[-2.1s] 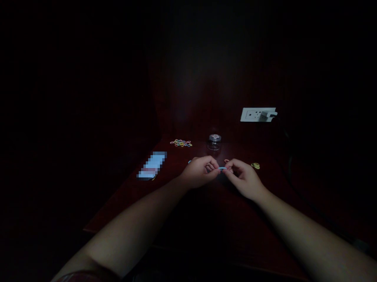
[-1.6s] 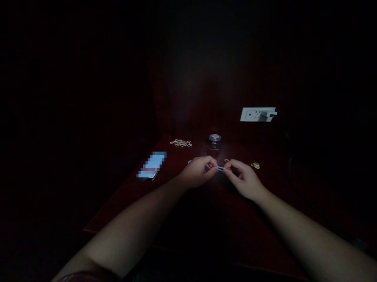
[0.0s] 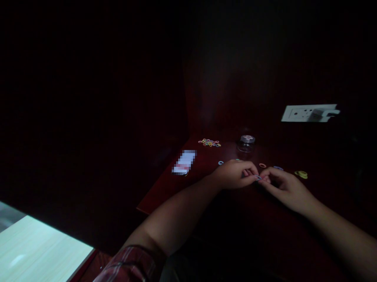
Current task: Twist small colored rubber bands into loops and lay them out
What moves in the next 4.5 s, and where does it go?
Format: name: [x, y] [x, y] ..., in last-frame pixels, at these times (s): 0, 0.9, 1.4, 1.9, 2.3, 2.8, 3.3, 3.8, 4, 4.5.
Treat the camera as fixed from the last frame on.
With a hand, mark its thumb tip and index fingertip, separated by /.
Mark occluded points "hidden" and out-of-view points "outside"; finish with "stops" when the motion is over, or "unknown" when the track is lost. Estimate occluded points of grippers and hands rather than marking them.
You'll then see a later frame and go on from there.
light blue rubber band: [259, 179] [256, 178] [251, 180] [253, 186] [254, 187] [259, 181] [261, 174] [262, 180] stops
left hand: [257, 178]/[258, 176] [255, 176]/[254, 175] [248, 179]/[250, 178] [250, 185]/[250, 185] [252, 188]/[251, 187] [257, 181]/[257, 181] [258, 174]/[257, 174] [258, 179]/[256, 180] stops
right hand: [258, 181]/[260, 182] [245, 184]/[242, 186] [251, 184]/[249, 177] [257, 191]/[253, 186] [259, 190]/[255, 189] [259, 182]/[259, 183] [261, 177]/[261, 177] [264, 183]/[266, 183] [268, 180]/[271, 182] [260, 178]/[264, 182]

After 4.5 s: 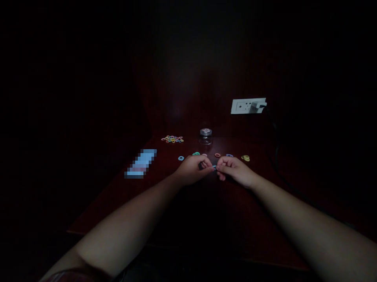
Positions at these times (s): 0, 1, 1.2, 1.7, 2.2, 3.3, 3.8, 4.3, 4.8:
left hand: [213, 169]/[211, 170] [214, 168]/[212, 168] [214, 167]/[213, 166] [216, 166]/[213, 165] [218, 167]/[217, 167] [214, 161]/[213, 162] [215, 167]/[216, 160] [214, 165]/[217, 161] [213, 162]/[215, 160]
right hand: [215, 167]/[219, 170] [214, 166]/[217, 168] [214, 166]/[217, 169] [214, 168]/[217, 175] [215, 168]/[222, 177] [213, 166]/[214, 166] [216, 164]/[216, 167] [217, 163]/[217, 163] [216, 163]/[214, 165]

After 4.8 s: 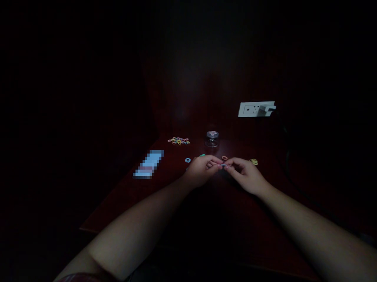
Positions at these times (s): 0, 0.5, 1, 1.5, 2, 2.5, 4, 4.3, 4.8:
left hand: [221, 166]/[222, 163] [222, 169]/[221, 167] [223, 169]/[221, 167] [224, 171]/[223, 168] [225, 170]/[222, 168] [224, 169]/[222, 166] [220, 166]/[221, 169] [222, 168]/[223, 171] [222, 166]/[221, 167]

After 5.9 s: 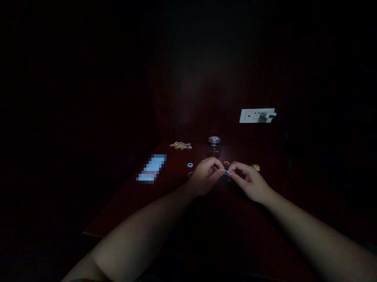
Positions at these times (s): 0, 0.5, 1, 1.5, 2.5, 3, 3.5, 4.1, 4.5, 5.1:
left hand: [224, 170]/[223, 171] [228, 178]/[226, 177] [227, 175]/[226, 173] [227, 177]/[227, 174] [226, 175]/[223, 175] [228, 178]/[224, 178] [225, 174]/[221, 175] [227, 179]/[230, 172] [227, 175]/[229, 173] [225, 169]/[227, 171]

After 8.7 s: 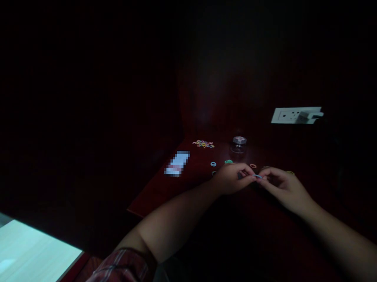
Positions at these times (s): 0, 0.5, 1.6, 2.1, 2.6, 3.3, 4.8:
light blue rubber band: [258, 177] [257, 177] [213, 162] stops
left hand: [258, 179]/[255, 178] [256, 177]/[254, 177] [213, 163]/[211, 161] [208, 150]/[207, 151] [212, 146]/[209, 143] [214, 143]/[210, 145] [252, 175]/[250, 175]
right hand: [257, 179]/[258, 181] [257, 179]/[259, 181] [254, 184]/[257, 189] [250, 197]/[253, 202] [251, 197]/[253, 199] [251, 197]/[252, 199] [255, 173]/[257, 177]

